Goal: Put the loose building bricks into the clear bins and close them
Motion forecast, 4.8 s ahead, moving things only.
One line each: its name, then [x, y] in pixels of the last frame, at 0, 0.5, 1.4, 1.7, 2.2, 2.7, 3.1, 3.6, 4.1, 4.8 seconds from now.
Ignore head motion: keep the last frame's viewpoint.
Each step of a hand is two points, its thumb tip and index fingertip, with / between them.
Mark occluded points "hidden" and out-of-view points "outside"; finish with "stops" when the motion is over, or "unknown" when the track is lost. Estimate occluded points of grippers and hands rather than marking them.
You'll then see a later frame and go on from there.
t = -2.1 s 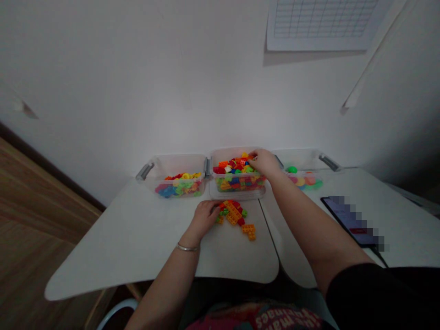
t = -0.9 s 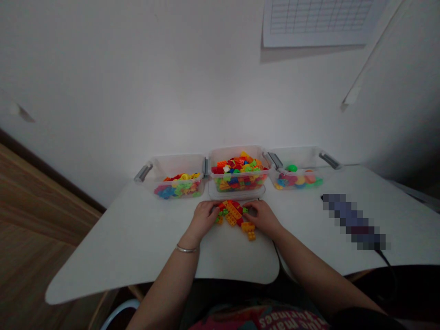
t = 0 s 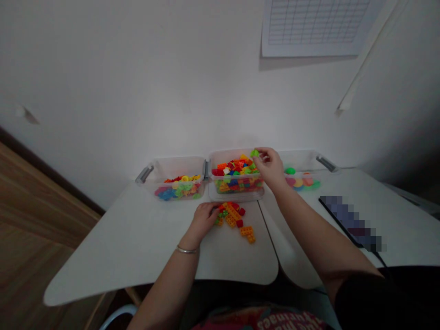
small green brick: [255, 154] [239, 159] hidden hidden hidden hidden hidden hidden hidden hidden
small red brick: [241, 212] [241, 212] [241, 212] [241, 210] [245, 210] [247, 193] [252, 148] [245, 160] hidden hidden
small red brick: [235, 206] [235, 206] [235, 206] [235, 206] [235, 206] [235, 206] [235, 206] [235, 206] [235, 206] [244, 207]
right hand: [254, 157]/[254, 150] [238, 160]/[238, 158] [242, 206]/[240, 203] [242, 213]/[240, 208] [244, 214]/[240, 209] [247, 196]/[244, 187] [251, 151]/[251, 144] [244, 162]/[241, 158] [244, 177]/[242, 173] [244, 209]/[241, 208]

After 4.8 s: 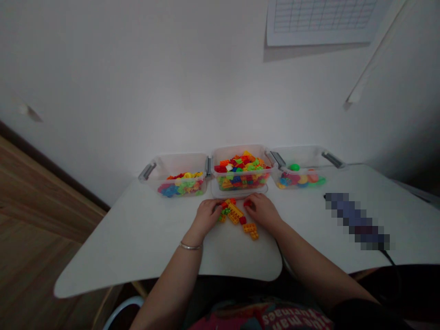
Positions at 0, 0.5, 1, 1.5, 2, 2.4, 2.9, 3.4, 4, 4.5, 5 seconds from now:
small red brick: [247, 204] [248, 200] [259, 165] [236, 152] hidden hidden hidden hidden hidden hidden hidden
small yellow brick: hidden hidden [249, 205] [249, 205] [249, 205] [249, 205] [249, 206] [255, 194] [248, 149] hidden hidden
right hand: [247, 206]/[245, 204] [247, 204]/[246, 196] [258, 170]/[260, 163] [236, 154]/[238, 152] [240, 148]/[238, 144] [247, 199]/[243, 196] [252, 209]/[244, 206] [256, 198]/[253, 191] [248, 152]/[248, 147] [249, 153]/[248, 148] [243, 208]/[239, 201]

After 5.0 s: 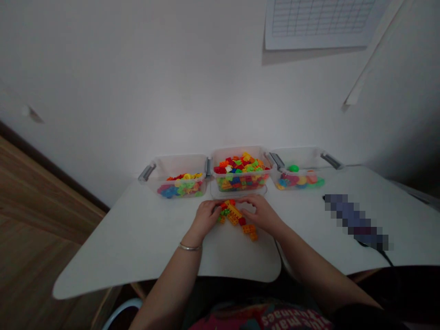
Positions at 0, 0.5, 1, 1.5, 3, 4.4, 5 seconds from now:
long yellow brick: [235, 211] [235, 210] [242, 204] [257, 148] hidden hidden hidden
small red brick: [242, 221] [242, 221] [242, 221] [242, 221] [247, 219] [250, 190] [225, 161]
right hand: [242, 209]/[238, 202] [241, 213]/[240, 211] [248, 207]/[248, 204] [263, 152]/[265, 153] [253, 220]/[241, 220] [251, 194]/[248, 188] [222, 163]/[220, 160]

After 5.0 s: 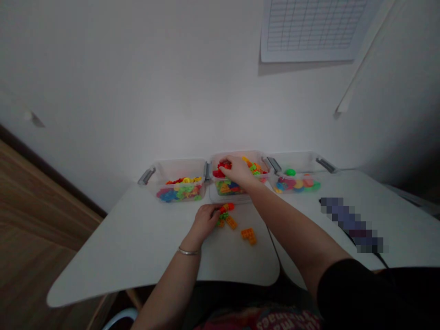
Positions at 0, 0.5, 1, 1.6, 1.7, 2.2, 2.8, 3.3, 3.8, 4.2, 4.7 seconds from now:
wide yellow brick: [247, 235] [247, 235] [247, 235] [245, 228] [246, 223] [246, 211] [244, 207] [252, 154] [235, 163] [235, 162] hidden
small yellow brick: [252, 241] [252, 241] [252, 241] [252, 241] [252, 241] [252, 241] [252, 241] [252, 241] [252, 241] [252, 241] [253, 220]
right hand: [221, 167]/[219, 164] [220, 173]/[220, 171] [238, 194]/[234, 193] [247, 231]/[241, 226] [246, 225]/[242, 221] [246, 211]/[244, 210] [245, 210]/[243, 205] [251, 159]/[252, 153] [238, 165]/[235, 156] [248, 172]/[244, 167] [254, 223]/[249, 214]

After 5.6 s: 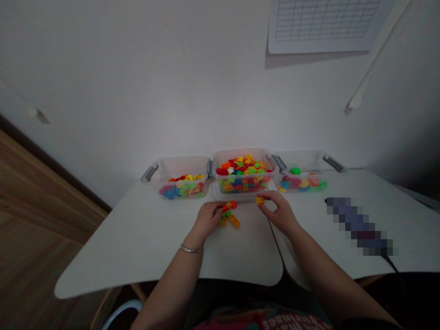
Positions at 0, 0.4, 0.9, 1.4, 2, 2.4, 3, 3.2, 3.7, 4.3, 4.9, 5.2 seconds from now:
small yellow brick: [260, 201] [266, 156] [261, 159] hidden hidden hidden hidden hidden hidden hidden hidden hidden
small orange brick: [234, 204] [234, 204] [234, 204] [234, 204] [234, 206] [242, 210] [248, 199] [265, 171] [261, 163] hidden hidden hidden
small yellow brick: hidden [229, 205] [229, 205] [229, 205] [229, 205] [229, 205] [229, 205] [229, 205] [229, 205] [229, 205] [231, 205] [238, 206]
right hand: [259, 203]/[256, 197] [263, 159]/[263, 153] [262, 160]/[258, 155] [257, 176]/[252, 172] [240, 212]/[230, 206] [242, 210]/[238, 208] [248, 202]/[244, 194] [263, 175]/[261, 168] [255, 163]/[255, 164] [254, 179]/[251, 176] [236, 212]/[226, 206] [243, 211]/[234, 206]

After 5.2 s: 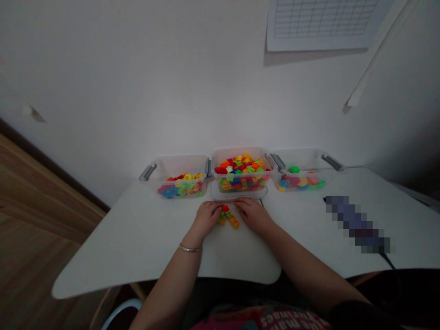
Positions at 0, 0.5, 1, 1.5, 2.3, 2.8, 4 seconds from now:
small yellow brick: [237, 205] [244, 206] [260, 174] [265, 160] hidden hidden hidden
narrow yellow brick: [234, 222] [234, 222] [234, 222] [234, 222] [234, 222] [236, 217] [260, 154]
right hand: [242, 210]/[233, 205] [246, 207]/[241, 203] [259, 179]/[259, 174] [264, 160]/[261, 157] [232, 227]/[230, 211] [239, 223]/[234, 213] [257, 157]/[260, 151]

